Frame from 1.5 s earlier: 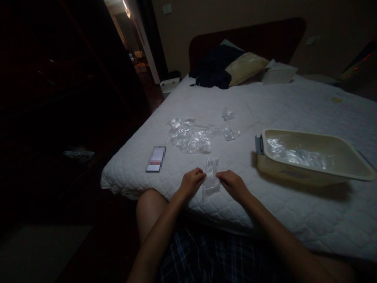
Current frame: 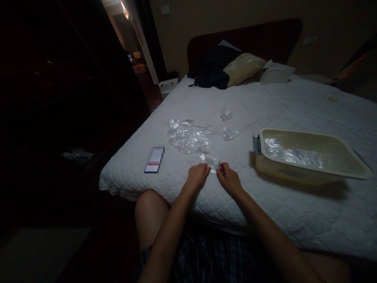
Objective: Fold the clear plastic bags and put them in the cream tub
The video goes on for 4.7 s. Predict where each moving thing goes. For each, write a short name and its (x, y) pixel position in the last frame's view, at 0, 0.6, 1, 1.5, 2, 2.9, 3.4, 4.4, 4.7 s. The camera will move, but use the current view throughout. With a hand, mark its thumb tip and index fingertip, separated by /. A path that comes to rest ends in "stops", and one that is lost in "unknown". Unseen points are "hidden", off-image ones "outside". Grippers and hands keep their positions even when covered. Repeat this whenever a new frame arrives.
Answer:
clear plastic bag: (211, 164) (212, 164) (211, 163) (211, 163) (211, 172) (214, 175) (211, 176) (217, 170) (246, 156)
left hand: (211, 168)/(207, 170) (211, 168)/(206, 170) (206, 173)/(208, 167) (207, 171)/(209, 168) (207, 175)/(210, 172) (211, 179)/(208, 174) (211, 179)/(207, 175) (207, 178)/(204, 173) (207, 176)/(204, 174)
right hand: (218, 170)/(219, 166) (218, 172)/(215, 170) (217, 172)/(215, 171) (217, 173)/(214, 170) (217, 175)/(217, 171) (217, 172)/(217, 171) (214, 174)/(215, 174) (219, 174)/(220, 172) (247, 160)/(248, 161)

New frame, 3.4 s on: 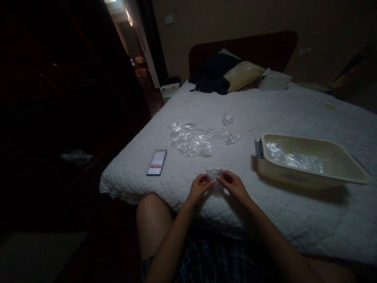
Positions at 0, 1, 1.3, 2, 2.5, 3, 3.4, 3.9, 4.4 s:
clear plastic bag: (214, 179) (220, 174) (249, 159) (281, 147) (276, 148) (268, 152) (270, 153) (275, 152) hidden
left hand: (214, 182)/(210, 178) (211, 181)/(207, 176) (210, 179)/(207, 177) (210, 179)/(207, 177) (211, 180)/(207, 178) (210, 180)/(207, 178) (211, 179)/(208, 179) (210, 177)/(207, 178) (195, 167)/(198, 166)
right hand: (217, 177)/(218, 177) (223, 178)/(223, 176) (250, 164)/(252, 165) (280, 151)/(285, 144) (271, 155)/(282, 142) (271, 156)/(265, 151) (269, 152)/(263, 147) (228, 162)/(224, 158) (222, 167)/(219, 166)

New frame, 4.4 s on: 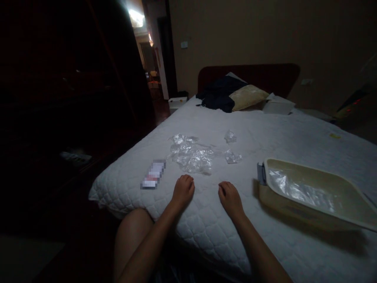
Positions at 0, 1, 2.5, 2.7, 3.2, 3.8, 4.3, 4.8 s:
clear plastic bag: (197, 161) (197, 161) (217, 214) (220, 224) (216, 217) (211, 197) (215, 199) (215, 200)
left hand: (193, 185)/(196, 184) (192, 185)/(193, 185) (195, 184)/(207, 186) (197, 191)/(212, 196) (200, 189)/(201, 192) (197, 173)/(197, 179) (198, 183)/(197, 186) (198, 182)/(196, 185)
right hand: (222, 188)/(218, 186) (207, 179)/(207, 172) (226, 204)/(221, 203) (224, 200)/(220, 202) (227, 193)/(223, 193) (230, 191)/(231, 195) (232, 192)/(231, 197) (234, 196)/(233, 197)

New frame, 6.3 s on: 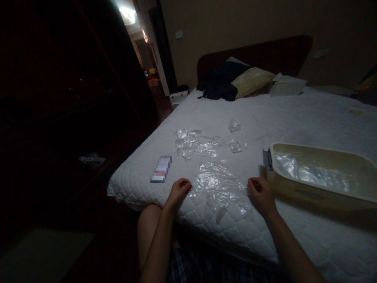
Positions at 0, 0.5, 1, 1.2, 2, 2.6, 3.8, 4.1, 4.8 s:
left hand: (191, 183)/(190, 184) (190, 186)/(189, 185) (188, 184)/(188, 183) (189, 187)/(192, 184) (194, 186)/(194, 187) (198, 185)/(194, 186) (235, 200)/(232, 200) (259, 206)/(258, 205) (230, 183)/(230, 185)
right hand: (249, 181)/(249, 182) (197, 199)/(195, 198) (195, 200)/(194, 202) (197, 198)/(194, 198) (206, 183)/(206, 185) (210, 180)/(209, 177) (248, 177)/(247, 176) (249, 175)/(249, 175) (251, 175)/(250, 175)

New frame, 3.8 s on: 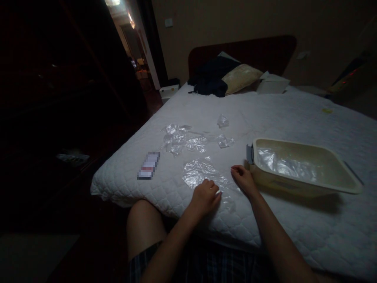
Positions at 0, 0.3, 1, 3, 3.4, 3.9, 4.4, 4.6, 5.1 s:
clear plastic bag: (206, 179) (206, 182) (204, 180) (201, 183) (201, 184) (201, 183) (201, 186) stops
left hand: (219, 193)/(217, 193) (241, 197)/(240, 196) (215, 177)/(216, 178) (180, 169)/(180, 173) (185, 170)/(185, 169) stops
right hand: (232, 170)/(232, 169) (233, 169)/(233, 169) (235, 169)/(234, 169) (214, 166)/(215, 170) stops

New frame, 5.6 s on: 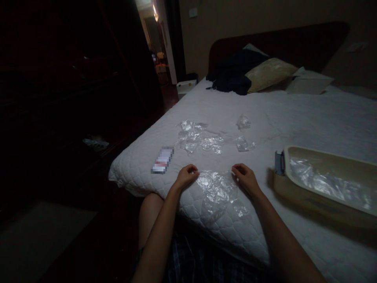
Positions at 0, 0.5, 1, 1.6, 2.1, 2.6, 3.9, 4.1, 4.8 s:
left hand: (199, 174)/(197, 171) (204, 177)/(203, 178) (202, 178)/(201, 179) stops
right hand: (232, 168)/(233, 169) (209, 176)/(209, 178) (227, 176)/(227, 176) (250, 182)/(251, 186) (250, 197)/(254, 201) (252, 189)/(258, 200) (237, 179)/(237, 180) (233, 182)/(234, 183) (238, 190)/(238, 189)

